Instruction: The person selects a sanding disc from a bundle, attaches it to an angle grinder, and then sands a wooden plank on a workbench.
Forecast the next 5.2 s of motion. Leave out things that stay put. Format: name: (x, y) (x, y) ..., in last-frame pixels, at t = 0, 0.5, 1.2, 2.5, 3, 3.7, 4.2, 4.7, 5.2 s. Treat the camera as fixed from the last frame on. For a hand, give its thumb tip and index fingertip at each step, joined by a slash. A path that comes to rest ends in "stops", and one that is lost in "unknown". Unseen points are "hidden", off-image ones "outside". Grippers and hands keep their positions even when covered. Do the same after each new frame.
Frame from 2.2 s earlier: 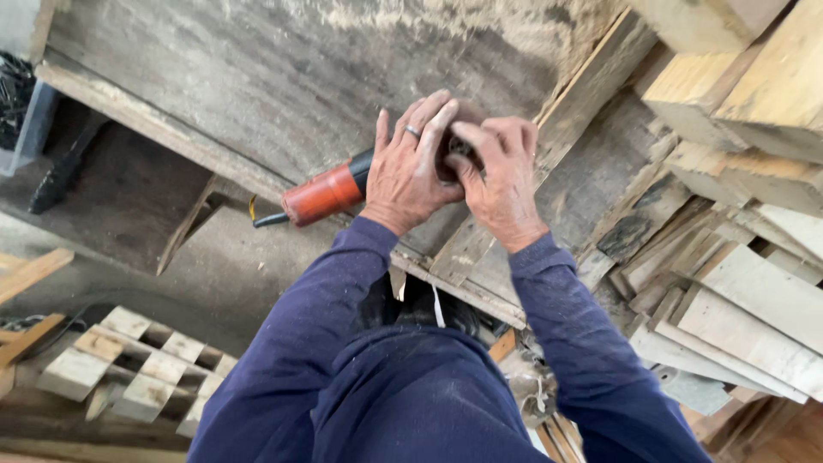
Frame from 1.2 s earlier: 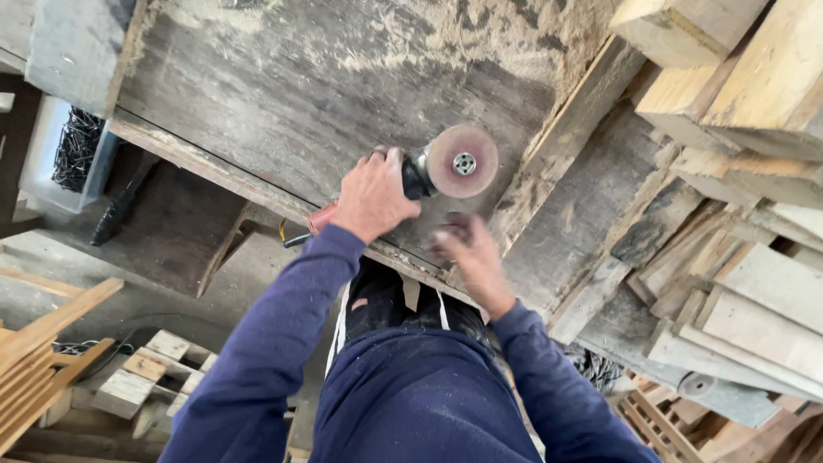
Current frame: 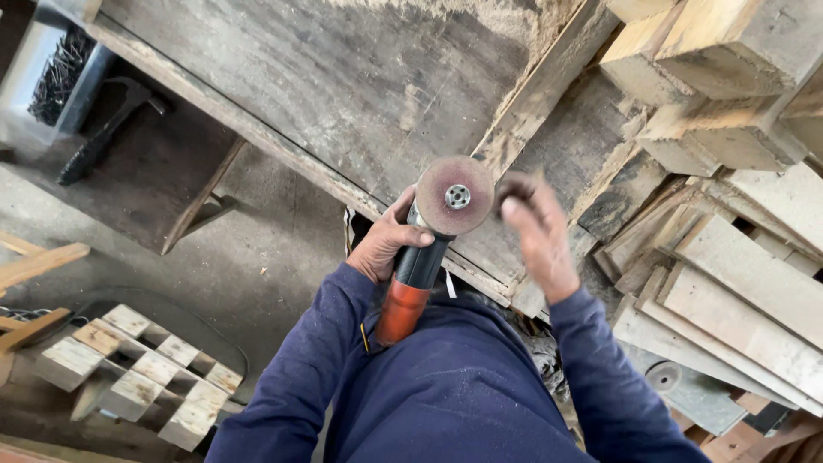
orange and grey angle grinder with sanding disc: (420, 260) (420, 260) (411, 257) (385, 248) (450, 307) (407, 290) (187, 345) (188, 336) (266, 326)
left hand: (428, 238)/(439, 185) (425, 243)/(431, 185) (419, 240)/(427, 181) (411, 237)/(421, 172) (482, 294)/(482, 223) (429, 300)/(413, 221) (202, 345)/(238, 257) (207, 343)/(248, 245) (286, 334)/(307, 239)
right hand: (496, 210)/(493, 185) (460, 191)/(470, 168) (435, 184)/(439, 145) (449, 136)/(447, 160) (510, 194)/(511, 218) (480, 177)/(461, 205) (250, 236)/(262, 253) (278, 234)/(294, 261) (382, 211)/(365, 243)

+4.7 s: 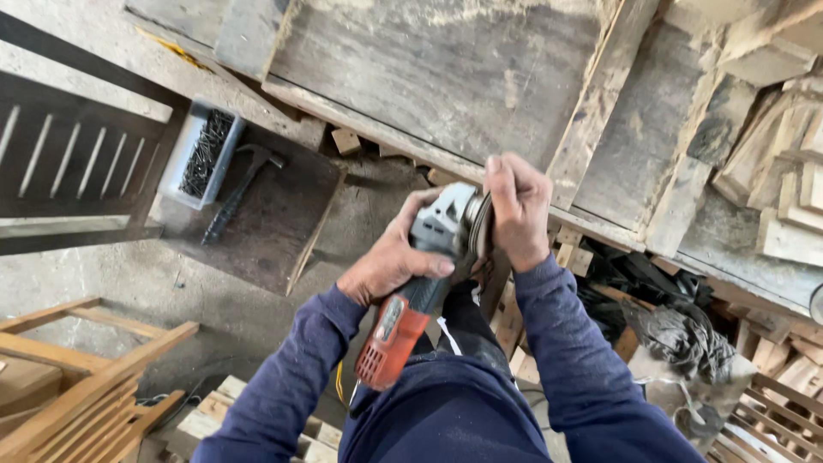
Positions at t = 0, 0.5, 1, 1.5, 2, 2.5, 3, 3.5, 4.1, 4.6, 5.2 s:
orange and grey angle grinder with sanding disc: (422, 280) (479, 266) (461, 263) (435, 266) (453, 246) (483, 214) (548, 115) (599, 102) (577, 130) (610, 125) (617, 146)
wooden plank with three blocks: outside outside outside outside outside outside outside outside outside outside (508, 10)
left hand: (451, 272)/(451, 197) (512, 254)/(501, 180) (492, 253)/(484, 189) (455, 254)/(472, 192) (485, 226)/(484, 171) (509, 188)/(490, 135) (574, 98)/(496, 44) outside outside (524, 162)/(537, 85) (525, 23)/(526, 2)
right hand: (495, 164)/(499, 195) (557, 143)/(544, 178) (541, 152)/(522, 181) (520, 162)/(512, 175) (534, 136)/(520, 163) (542, 99)/(528, 127) (541, 163)/(555, 128) (572, 114)/(576, 104) (558, 135)/(547, 137) (595, 131)/(581, 132) (602, 155)/(589, 147)

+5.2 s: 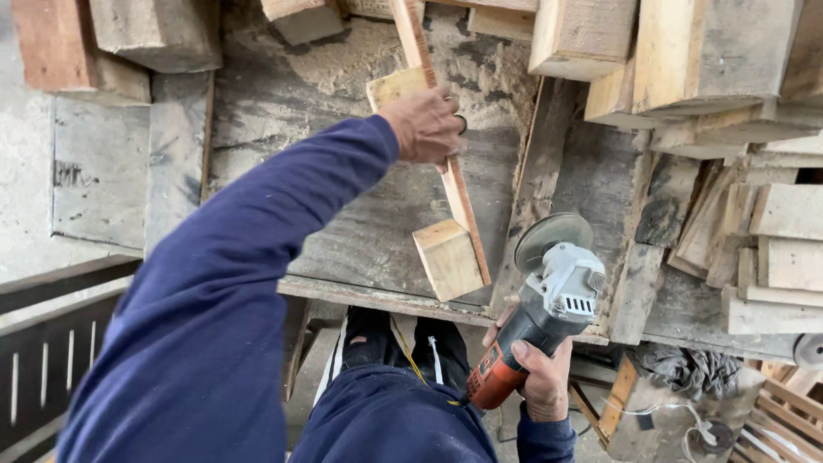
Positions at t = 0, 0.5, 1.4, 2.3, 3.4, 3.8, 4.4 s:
orange and grey angle grinder with sanding disc: (536, 322) (539, 324) (558, 332) (559, 305) (428, 260) (557, 317) (530, 365)
wooden plank with three blocks: (427, 109) (421, 208) (333, 174) (361, 172) (382, 182) (368, 184) (351, 186)
left hand: (437, 156)/(432, 137) (469, 216)/(454, 214) (372, 141)/(356, 142) (392, 150)/(379, 132) (275, 211)/(269, 203) (330, 239)/(296, 161) (494, 180)/(479, 103)
right hand: (518, 346)/(513, 311) (524, 361)/(510, 323) (537, 355)/(525, 326) (545, 340)/(536, 302) (406, 296)/(421, 256) (512, 350)/(537, 323) (507, 386)/(510, 360)

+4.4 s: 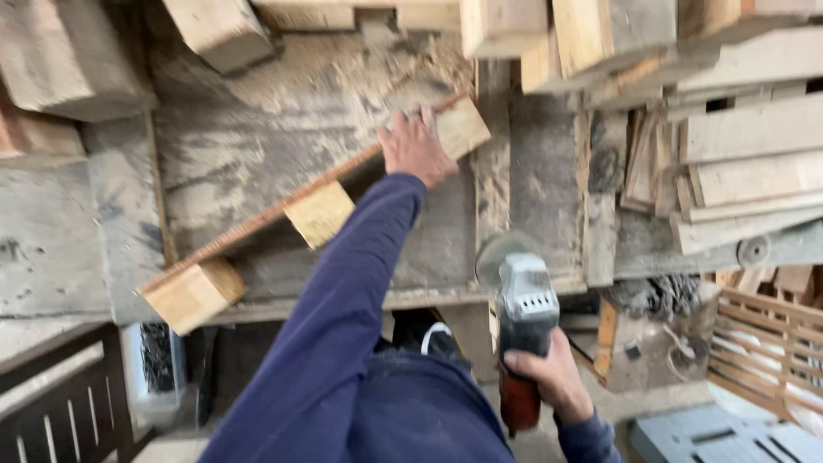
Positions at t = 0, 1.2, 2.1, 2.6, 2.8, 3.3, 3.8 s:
orange and grey angle grinder with sanding disc: (525, 332) (354, 306) (250, 279) (239, 281) (263, 305) (249, 352) (250, 348)
left hand: (454, 168)/(423, 99) (370, 321)/(370, 292) (300, 385)/(255, 342) (289, 394)/(245, 361) (261, 371)/(240, 331) (261, 352)/(271, 336) (252, 347)/(260, 333)
right hand: (509, 356)/(506, 332) (365, 341)/(368, 287) (263, 311)/(275, 284) (246, 319)/(263, 284) (263, 351)/(275, 303) (265, 415)/(262, 329) (275, 405)/(276, 322)

